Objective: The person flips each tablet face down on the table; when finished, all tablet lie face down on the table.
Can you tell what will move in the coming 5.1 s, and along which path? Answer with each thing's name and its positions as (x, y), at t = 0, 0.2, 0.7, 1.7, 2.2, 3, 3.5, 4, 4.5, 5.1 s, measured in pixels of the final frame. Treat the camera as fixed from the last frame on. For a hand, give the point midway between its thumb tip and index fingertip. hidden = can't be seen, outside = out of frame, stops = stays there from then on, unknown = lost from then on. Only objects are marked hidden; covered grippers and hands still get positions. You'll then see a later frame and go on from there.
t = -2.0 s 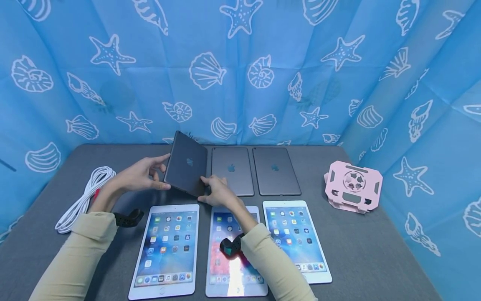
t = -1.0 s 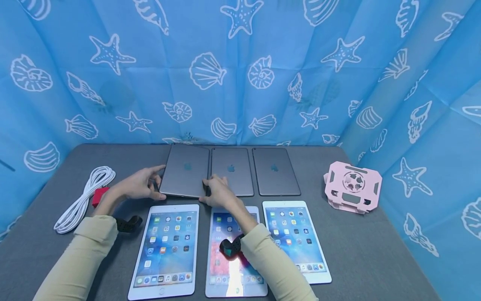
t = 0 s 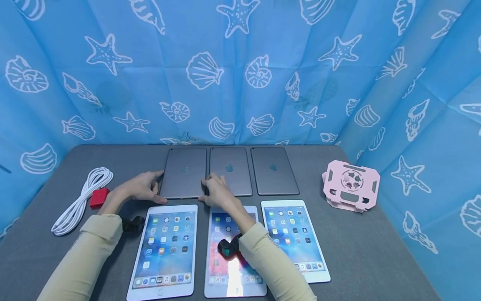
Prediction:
left hand: (170, 185) (170, 186) (172, 185) (213, 176) (245, 188) (263, 210) (272, 213) (274, 216) (274, 217) (273, 221)
right hand: (204, 187) (204, 187) (202, 187) (233, 173) (265, 183) (298, 205) (302, 210) (303, 209) (306, 207) (307, 199)

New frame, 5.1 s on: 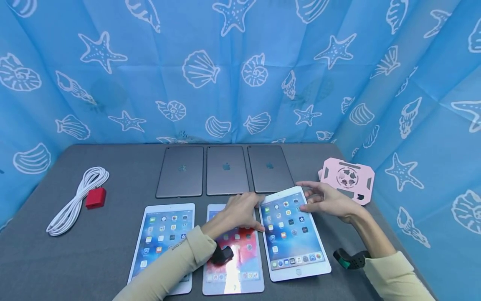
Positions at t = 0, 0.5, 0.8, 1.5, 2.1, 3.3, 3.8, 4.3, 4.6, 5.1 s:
gold tablet with white bezel and blue wallpaper: (293, 232) (291, 231) (291, 230) (295, 227) (296, 225) (273, 226) (273, 231) (283, 234) (288, 235) (291, 235)
left hand: (270, 219) (269, 218) (269, 219) (276, 218) (287, 199) (267, 188) (259, 197) (264, 203) (268, 211) (270, 208)
right hand: (303, 196) (302, 191) (299, 190) (300, 184) (297, 182) (275, 200) (277, 202) (285, 204) (290, 205) (293, 205)

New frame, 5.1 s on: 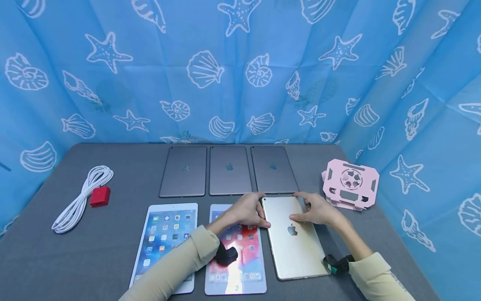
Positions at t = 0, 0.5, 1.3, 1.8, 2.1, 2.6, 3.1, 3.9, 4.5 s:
left hand: (273, 209) (275, 209) (275, 209) (255, 204) (234, 205) (218, 215) stops
right hand: (296, 206) (297, 207) (291, 205) (264, 201) (254, 205) (250, 213) (253, 215) (254, 206) (254, 201)

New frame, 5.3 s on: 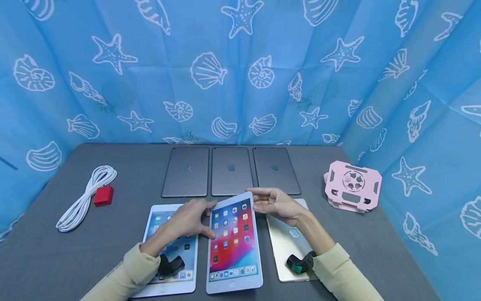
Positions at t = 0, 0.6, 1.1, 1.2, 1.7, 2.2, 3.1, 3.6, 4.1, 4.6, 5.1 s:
gold tablet with white bezel and red wallpaper: (234, 242) (244, 236) (252, 234) (253, 234) (258, 233) (258, 233) (244, 234) (237, 237) (235, 239) (236, 240) (237, 242)
left hand: (222, 218) (235, 218) (246, 219) (248, 220) (257, 218) (258, 194) (244, 193) (231, 197) (225, 201) (222, 207) (221, 214)
right hand: (254, 199) (257, 190) (259, 187) (260, 187) (261, 186) (259, 186) (248, 204) (246, 210) (247, 211) (251, 213) (252, 213)

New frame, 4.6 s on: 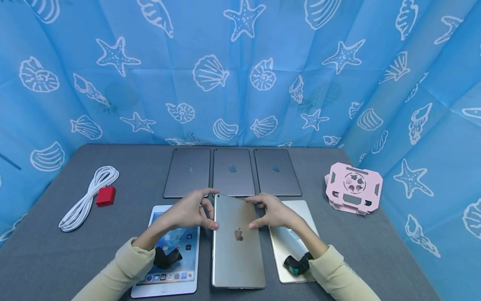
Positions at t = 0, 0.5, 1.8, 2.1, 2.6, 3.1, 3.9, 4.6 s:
left hand: (224, 208) (222, 215) (228, 212) (228, 212) (217, 213) (179, 215) (164, 222) (166, 221)
right hand: (252, 214) (253, 214) (253, 214) (251, 214) (237, 207) (213, 207) (205, 216) (205, 217)

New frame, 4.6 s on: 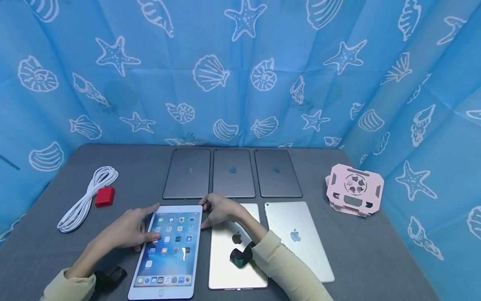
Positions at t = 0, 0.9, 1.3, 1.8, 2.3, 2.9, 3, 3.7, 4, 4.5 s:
gold tablet with white bezel and blue wallpaper: (169, 250) (173, 248) (178, 245) (184, 242) (191, 240) (197, 238) (198, 237) (204, 235) (201, 236) (191, 238)
left hand: (165, 222) (172, 221) (177, 219) (186, 216) (193, 214) (201, 214) (202, 214) (209, 213) (207, 206) (196, 196)
right hand: (205, 218) (208, 210) (208, 207) (213, 203) (216, 200) (216, 195) (216, 194) (213, 191) (210, 191) (202, 199)

